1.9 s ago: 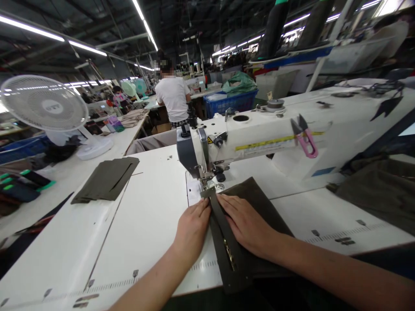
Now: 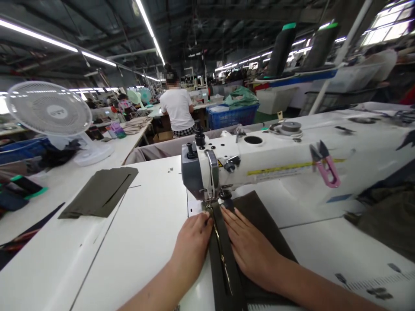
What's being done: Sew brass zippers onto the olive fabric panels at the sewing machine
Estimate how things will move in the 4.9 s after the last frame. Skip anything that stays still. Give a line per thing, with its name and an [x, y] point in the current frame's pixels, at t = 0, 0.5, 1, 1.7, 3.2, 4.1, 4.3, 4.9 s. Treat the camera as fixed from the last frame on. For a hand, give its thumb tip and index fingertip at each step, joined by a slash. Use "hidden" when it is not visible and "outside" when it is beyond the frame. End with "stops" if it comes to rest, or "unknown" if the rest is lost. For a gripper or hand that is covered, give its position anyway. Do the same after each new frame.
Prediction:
olive fabric panel with brass zipper: [245, 252] [244, 252] [245, 255] [245, 248] [247, 236] [241, 216] [239, 213] [239, 210]
left hand: [210, 230]/[215, 221] [211, 227]/[216, 221] [209, 228]/[215, 220] [210, 225]/[216, 219] [207, 250]/[218, 239] [209, 224]/[215, 220] [206, 220]/[213, 215] [201, 224]/[204, 224]
right hand: [230, 240]/[214, 219] [231, 241]/[214, 219] [231, 240]/[215, 218] [228, 236]/[215, 216] [231, 286]/[220, 273] [223, 245]/[215, 243] [220, 238]/[215, 237] [217, 230]/[216, 215]

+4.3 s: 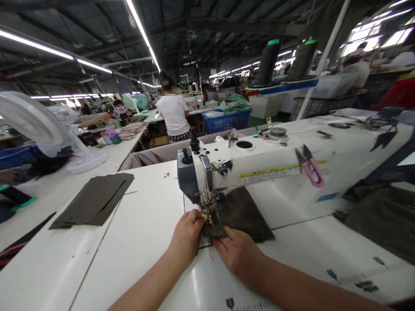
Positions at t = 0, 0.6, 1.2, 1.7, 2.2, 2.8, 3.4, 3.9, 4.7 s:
olive fabric panel with brass zipper: [235, 216] [235, 213] [230, 213] [230, 211] [231, 209] [234, 214] [234, 208] [232, 203] [227, 200]
left hand: [203, 224]/[210, 219] [198, 228]/[201, 228] [213, 243]/[214, 246] [210, 241]/[211, 244] [213, 241]/[213, 242] [207, 251]/[216, 244] [207, 240]/[213, 237] [205, 227]/[211, 227] [202, 217]/[206, 218]
right hand: [217, 241]/[212, 241] [214, 233]/[213, 219] [215, 216]/[212, 220] [219, 205]/[216, 208] [219, 197]/[217, 201] [224, 246]/[214, 242] [222, 236]/[213, 232] [220, 225]/[211, 225] [218, 217]/[214, 220]

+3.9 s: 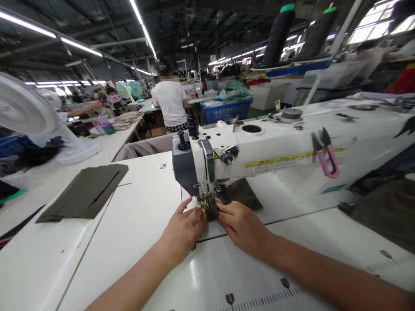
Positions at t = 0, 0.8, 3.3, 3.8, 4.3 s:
olive fabric panel with brass zipper: [232, 195] [227, 192] [241, 221] [240, 216] [243, 225]
left hand: [203, 221]/[209, 221] [200, 211]/[204, 211] [277, 292]/[290, 254] [279, 284]/[288, 245] [213, 229]/[222, 224]
right hand: [219, 218]/[209, 218] [216, 210]/[212, 213] unknown

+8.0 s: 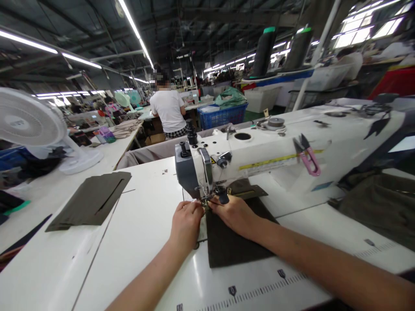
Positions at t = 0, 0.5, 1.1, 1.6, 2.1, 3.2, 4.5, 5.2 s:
olive fabric panel with brass zipper: [236, 218] [227, 247] [234, 265] [239, 232] [245, 238] [244, 246] [241, 231] [240, 229]
left hand: [203, 210]/[205, 211] [214, 256]/[225, 250] [227, 240]/[232, 242] [213, 214]/[212, 218] [212, 263]/[219, 269] [205, 242]/[212, 234] [208, 223]/[215, 217] [208, 242]/[215, 237]
right hand: [216, 208]/[212, 209] [259, 270]/[243, 262] [238, 235]/[243, 244] [192, 280]/[200, 246] [226, 207]/[224, 196] [237, 197]/[236, 198] [217, 216]/[210, 206] [233, 269]/[218, 258]

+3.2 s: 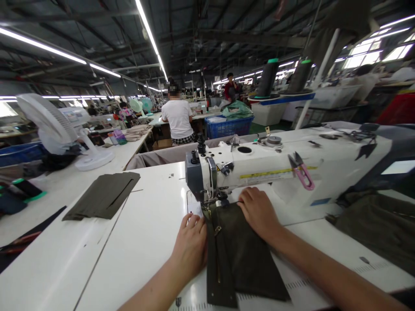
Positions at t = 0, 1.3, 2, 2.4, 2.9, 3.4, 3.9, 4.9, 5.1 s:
olive fabric panel with brass zipper: [241, 249] [239, 235] [238, 232] [236, 225] [232, 217] [228, 217] [231, 217] [231, 211] [230, 211]
left hand: [205, 241]/[212, 235] [209, 224]/[216, 219] [208, 241]/[215, 238] [211, 231]/[214, 229] [204, 226]/[213, 217] [204, 226]/[211, 220] [209, 234]/[215, 228] [207, 228]/[214, 223] [208, 224]/[214, 221]
right hand: [237, 203]/[236, 204] [218, 218]/[212, 209] [230, 266]/[216, 256] [227, 251]/[215, 243] [218, 249]/[211, 233] [213, 205]/[216, 207] [220, 254]/[212, 231] [221, 237]/[211, 223] [220, 232]/[209, 220]

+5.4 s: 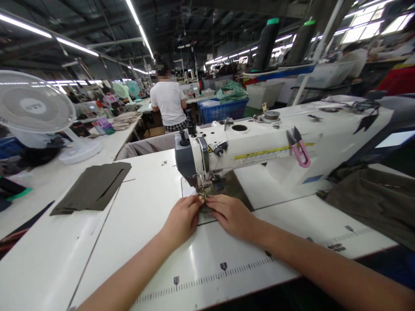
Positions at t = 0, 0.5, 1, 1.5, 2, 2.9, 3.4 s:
olive fabric panel with brass zipper: [222, 195] [222, 194] [222, 190] [220, 187] [218, 187] [218, 186] [238, 210]
left hand: [198, 210]/[207, 202] [201, 212]/[205, 213] [200, 199]/[204, 201] [200, 204]/[204, 203] [200, 199]/[202, 200] [195, 200]/[200, 199] [209, 223]/[211, 213]
right hand: [211, 210]/[204, 204] [214, 215]/[206, 208] [212, 202]/[204, 198] [214, 201]/[205, 197] [210, 196]/[205, 196] [213, 195]/[209, 192] [227, 235]/[219, 230]

